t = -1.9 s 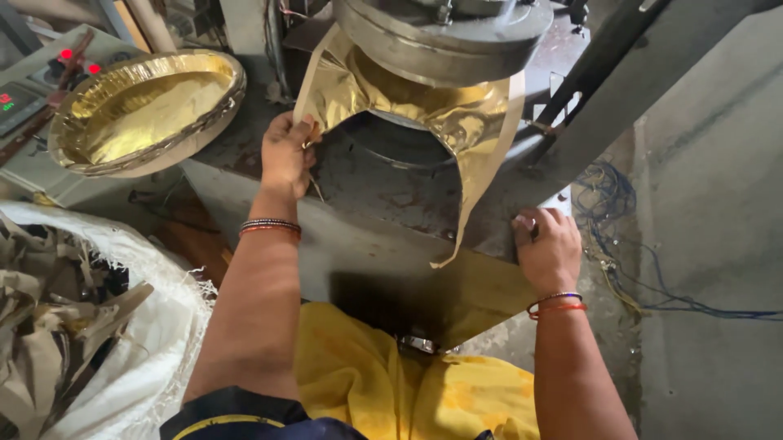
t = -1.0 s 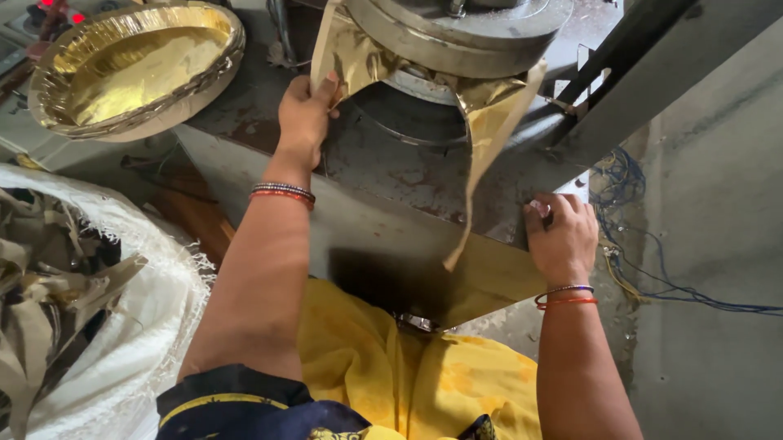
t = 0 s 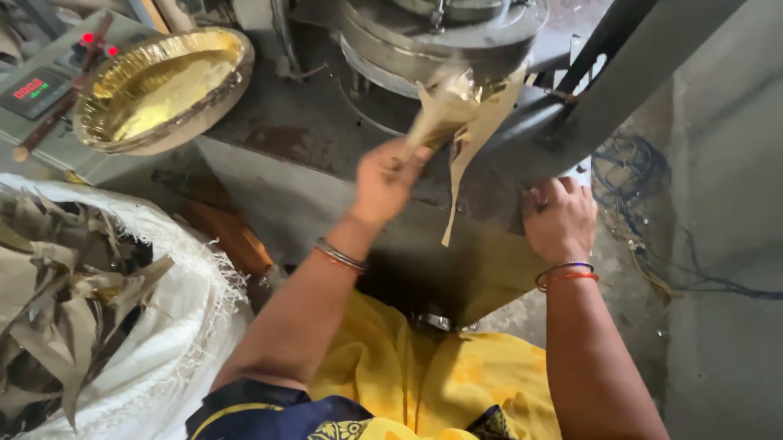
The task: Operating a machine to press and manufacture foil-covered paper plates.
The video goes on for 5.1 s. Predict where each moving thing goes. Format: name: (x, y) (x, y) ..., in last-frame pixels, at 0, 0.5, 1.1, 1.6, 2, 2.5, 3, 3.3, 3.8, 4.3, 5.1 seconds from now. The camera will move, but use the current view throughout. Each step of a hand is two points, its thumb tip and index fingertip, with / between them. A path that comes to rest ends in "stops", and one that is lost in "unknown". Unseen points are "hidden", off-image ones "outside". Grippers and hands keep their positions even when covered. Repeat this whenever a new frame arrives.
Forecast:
gold foil paper sheet: (459, 108) (469, 84) (152, 132) (16, 287) (15, 276) hidden hidden hidden hidden hidden hidden
gold foil paper plate: hidden hidden hidden hidden hidden hidden hidden (450, 38) (443, 61) outside (171, 90)
gold foil paper sheet: hidden hidden hidden hidden hidden hidden hidden hidden hidden (449, 38) (436, 57)
left hand: (421, 147)/(420, 144) (480, 120)/(481, 113) (169, 165)/(168, 155) (72, 312)/(4, 307) (69, 291)/(22, 284) (172, 184)/(120, 145) (366, 163)/(361, 115) (420, 111)/(419, 65) (401, 83)/(397, 72) outside (321, 67)/(321, 67)

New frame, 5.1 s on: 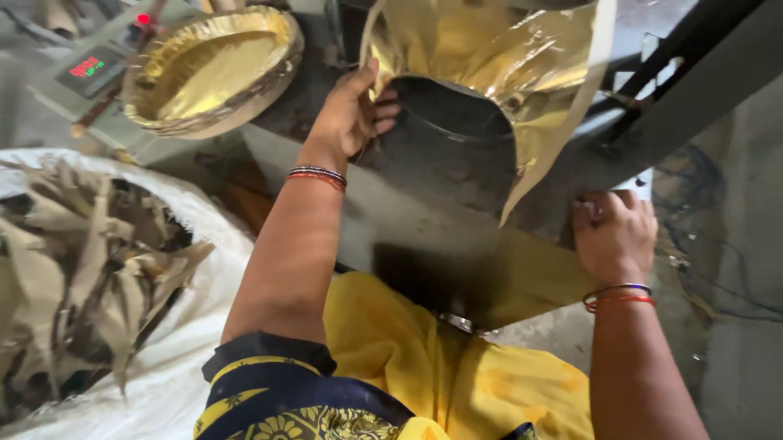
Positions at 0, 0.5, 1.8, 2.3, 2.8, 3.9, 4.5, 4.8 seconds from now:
gold foil paper sheet: (489, 55) (496, 68) (501, 82) (500, 80) (495, 71) (511, 91) (497, 93) (488, 105)
left hand: (371, 59)/(369, 59) (377, 79)/(371, 77) (379, 82)/(375, 78) (378, 81)/(375, 77) (377, 78)/(375, 77) (386, 79)/(381, 77) (391, 81)/(388, 77) (449, 131)/(453, 121)

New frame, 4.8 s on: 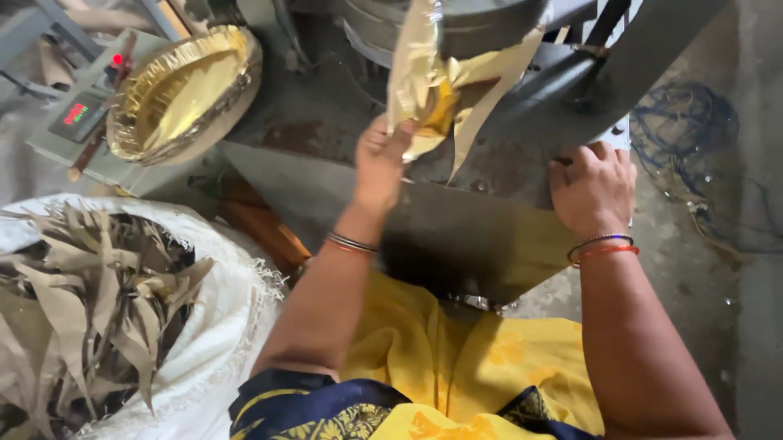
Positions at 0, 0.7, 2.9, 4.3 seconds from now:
gold foil paper sheet: (447, 86) (472, 63) hidden hidden
left hand: (407, 119)/(410, 108) (486, 90)/(487, 96) (101, 225)/(91, 212) (348, 319)/(345, 295)
right hand: (554, 164)/(566, 159) (559, 165)/(567, 156) (551, 169)/(557, 161) (485, 214)/(486, 194)

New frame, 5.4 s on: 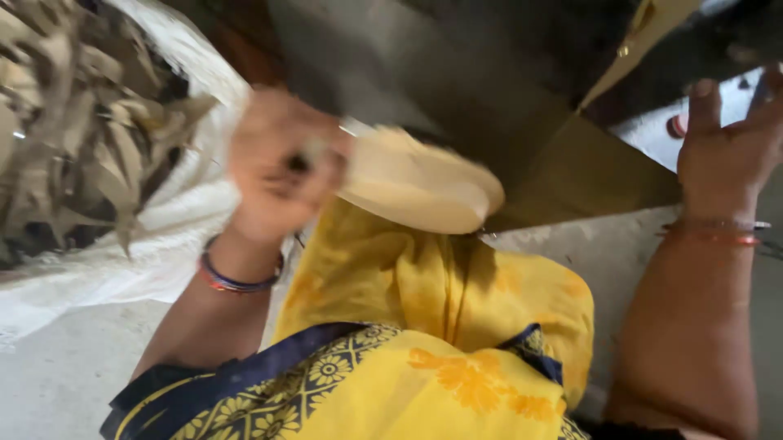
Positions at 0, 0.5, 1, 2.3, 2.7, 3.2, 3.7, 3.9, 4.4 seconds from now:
gold foil paper plate: (410, 181) (316, 32) outside outside stops
gold foil paper sheet: (642, 31) (642, 31) (642, 31) outside outside outside outside outside outside
right hand: (685, 113)/(719, 88) (673, 123)/(683, 112) (659, 129)/(670, 120) (661, 131)/(677, 124) (660, 131)/(673, 125) stops

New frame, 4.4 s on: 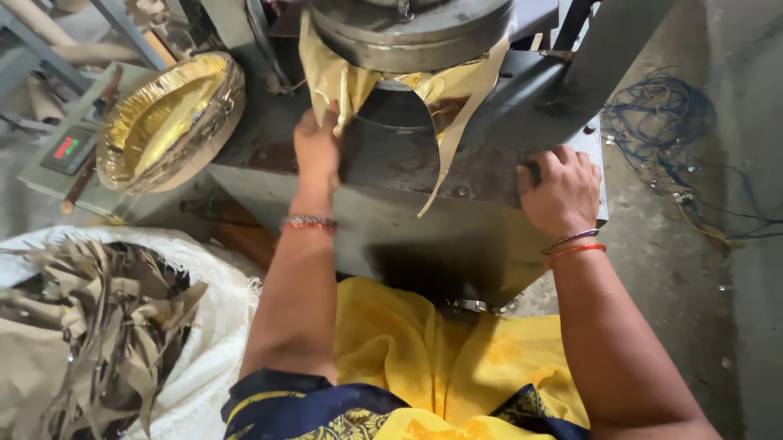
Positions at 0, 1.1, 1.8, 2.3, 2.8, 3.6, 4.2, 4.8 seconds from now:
gold foil paper sheet: (422, 88) (425, 90) (72, 334) (53, 340) hidden hidden hidden hidden
gold foil paper plate: hidden hidden hidden hidden hidden (404, 21) (372, 78) (345, 276)
left hand: (337, 105)/(344, 112) (404, 123)/(407, 119) (139, 336)/(88, 327) (128, 324)/(71, 304) (191, 182)/(155, 150) (386, 81)/(370, 35) (305, 148)/(300, 97) (369, 288)/(355, 242)
right hand: (520, 170)/(530, 161) (520, 165)/(529, 154) (520, 160)/(529, 152) (522, 161)/(534, 155) (519, 158)/(531, 150) (516, 156)/(526, 144) (517, 153)/(528, 142) (410, 283)/(403, 253)

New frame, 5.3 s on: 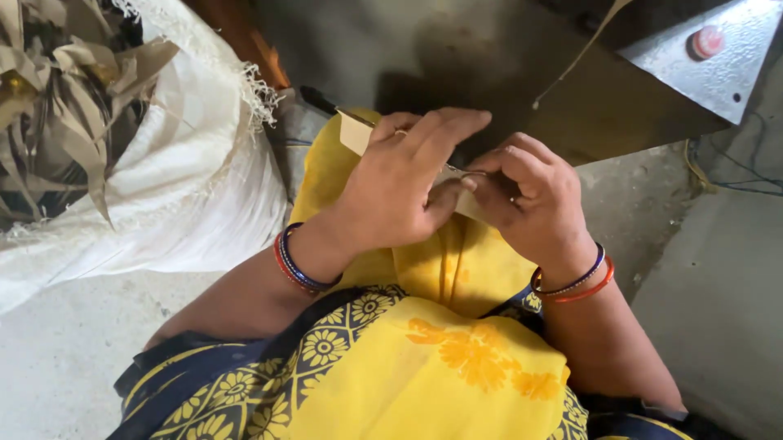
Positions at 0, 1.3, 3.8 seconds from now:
gold foil paper plate: (422, 165) (383, 152) outside
left hand: (452, 181)/(474, 117) (466, 202)/(444, 192) unknown
right hand: (469, 182)/(477, 171) (490, 188)/(490, 177) (653, 82)/(675, 72)

